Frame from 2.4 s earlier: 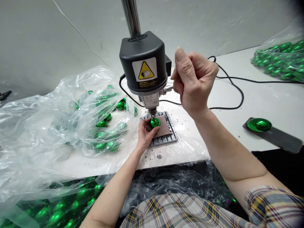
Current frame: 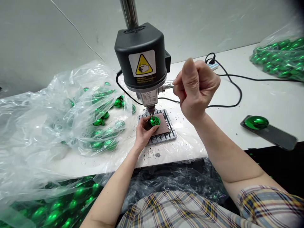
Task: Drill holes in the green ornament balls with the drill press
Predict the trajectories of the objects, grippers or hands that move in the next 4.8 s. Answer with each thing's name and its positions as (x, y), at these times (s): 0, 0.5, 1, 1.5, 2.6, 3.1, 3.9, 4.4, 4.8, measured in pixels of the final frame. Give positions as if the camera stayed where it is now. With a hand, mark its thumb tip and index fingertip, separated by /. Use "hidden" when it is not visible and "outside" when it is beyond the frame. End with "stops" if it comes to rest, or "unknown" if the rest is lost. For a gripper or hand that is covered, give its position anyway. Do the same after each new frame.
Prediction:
green ornament ball: (154, 122) (155, 122) (154, 122) (156, 172) hidden hidden hidden hidden hidden
green ornament ball: hidden hidden hidden hidden (122, 118) (147, 118) (154, 122) stops
drill press feed lever with red knob: (172, 86) (172, 91) (170, 77) (170, 76) (170, 75) (170, 74) (171, 75) (173, 86) (173, 89)
left hand: (159, 126)/(151, 119) (159, 126)/(152, 119) (158, 125)/(151, 118) (159, 183)/(164, 172) (116, 114)/(120, 112) (151, 122)/(142, 116) (159, 125)/(152, 118) stops
right hand: (184, 67)/(178, 91) (176, 103)/(178, 96) (163, 10)/(165, 19) (166, 26)/(160, 30) (166, 22)/(161, 30) (162, 13)/(163, 31) (163, 16)/(161, 33) (179, 55)/(171, 63) (180, 89)/(177, 83)

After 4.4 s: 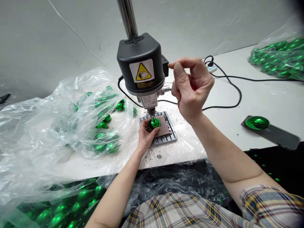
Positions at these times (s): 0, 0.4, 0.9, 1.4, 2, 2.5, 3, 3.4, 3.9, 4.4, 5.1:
green ornament ball: (155, 124) (155, 123) (155, 124) (162, 173) hidden hidden hidden hidden hidden hidden hidden
green ornament ball: hidden hidden hidden hidden (120, 108) (117, 110) (142, 138) (148, 122) (152, 123) (155, 124) (155, 124)
drill press feed lever with red knob: (171, 89) (171, 92) (170, 89) (168, 84) (167, 83) (167, 82) (169, 85) (169, 85) (170, 83) (171, 83) (169, 87)
left hand: (160, 127)/(152, 121) (161, 127)/(152, 120) (160, 126)/(152, 120) (164, 182)/(168, 175) (128, 117)/(129, 111) (116, 106)/(115, 102) (136, 134)/(139, 130) (151, 125)/(145, 118) (155, 127)/(152, 119) (160, 127)/(152, 120) (161, 128)/(152, 120)
right hand: (175, 62)/(169, 69) (177, 92)/(174, 87) (179, 75)/(173, 73) (166, 33)/(162, 45) (162, 30)/(160, 45) (163, 28)/(160, 46) (163, 33)/(163, 47) (165, 19)/(162, 45) (162, 28)/(162, 46) (164, 26)/(161, 47) (167, 44)/(164, 53)

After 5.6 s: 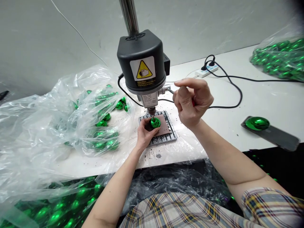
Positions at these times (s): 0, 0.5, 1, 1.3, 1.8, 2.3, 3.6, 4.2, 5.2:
green ornament ball: (156, 123) (155, 123) (159, 145) hidden hidden hidden hidden hidden hidden
green ornament ball: (126, 108) (126, 108) (126, 108) (126, 108) (124, 106) (121, 112) (155, 123) (156, 123) (167, 177)
drill press feed lever with red knob: (172, 92) (171, 94) (168, 82) (168, 82) (167, 81) (168, 81) (170, 82) (172, 89) (169, 84)
left hand: (160, 128)/(152, 119) (160, 128)/(152, 120) (163, 152)/(158, 141) (160, 184)/(163, 168) (128, 108)/(127, 104) (114, 106)/(119, 104) (160, 126)/(154, 118) (160, 127)/(154, 117) (170, 186)/(173, 173)
right hand: (179, 91)/(176, 86) (178, 109)/(176, 103) (172, 19)/(165, 32) (169, 27)/(167, 44) (169, 31)/(163, 46) (170, 27)/(166, 44) (173, 23)/(165, 44) (178, 84)/(175, 83) (171, 13)/(166, 46)

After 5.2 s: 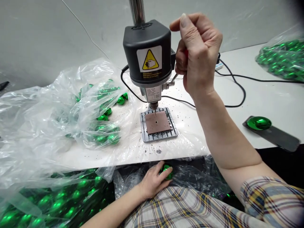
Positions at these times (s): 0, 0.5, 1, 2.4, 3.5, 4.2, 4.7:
green ornament ball: (121, 101) (121, 101) (121, 100) (155, 118) (157, 118) (157, 120) (170, 173)
drill press feed lever with red knob: (175, 77) (172, 75) (172, 73) (177, 74) (176, 82) (176, 87) (176, 79)
left hand: (169, 181)/(172, 169) (133, 122)/(135, 127) (125, 99)/(125, 99) (157, 119)/(150, 114) (161, 122)/(154, 116) (161, 123)/(154, 116) (170, 182)/(173, 174)
right hand: outside/(175, 36) (175, 19)/(172, 39) (176, 17)/(171, 38) (183, 7)/(173, 37) (185, 71)/(181, 72) (179, 101)/(180, 95) (179, 31)/(173, 37)

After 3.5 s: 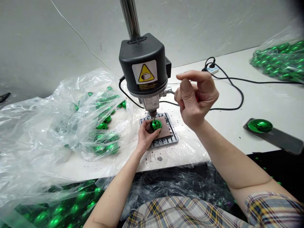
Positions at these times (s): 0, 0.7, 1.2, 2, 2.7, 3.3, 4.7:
green ornament ball: (156, 125) (156, 126) (173, 182) hidden hidden hidden hidden
green ornament ball: hidden hidden hidden hidden (140, 124) (151, 126) (156, 126)
drill press feed lever with red knob: (173, 92) (173, 97) (173, 88) (169, 87) (171, 86) (174, 85) (173, 93)
left hand: (161, 128)/(154, 121) (161, 129)/(154, 122) (173, 192)/(176, 183) (115, 119)/(115, 116) (137, 122)/(139, 119) (155, 128)/(149, 121) (161, 128)/(155, 119)
right hand: (180, 82)/(177, 83) (177, 110)/(177, 105) (173, 44)/(167, 49) (172, 44)/(166, 51) (174, 40)/(165, 50) (176, 39)/(166, 50) (176, 103)/(176, 98)

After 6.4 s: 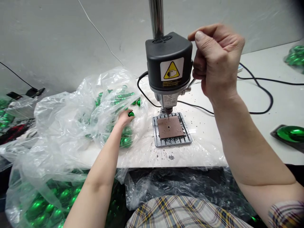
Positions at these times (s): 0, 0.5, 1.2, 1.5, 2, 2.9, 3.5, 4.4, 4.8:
green ornament ball: (130, 115) (141, 116) (164, 122) (169, 122) (171, 123) (171, 123) (182, 174) hidden hidden
drill press feed lever with red knob: (192, 82) (193, 82) (195, 82) (195, 81) (199, 85) (197, 93) (197, 82) (193, 78) (195, 79)
left hand: (134, 116)/(133, 111) (135, 110)/(142, 110) (165, 122)/(160, 117) (172, 124)/(165, 118) (173, 128)/(168, 118) (174, 128)/(168, 118) (179, 179)/(181, 164) unknown
right hand: (191, 33)/(191, 42) (193, 28)/(192, 42) (195, 29)/(193, 39) (192, 29)/(192, 40) (199, 52)/(196, 55) (197, 109)/(200, 104) (200, 27)/(196, 42) (197, 36)/(194, 45) (201, 31)/(195, 43)

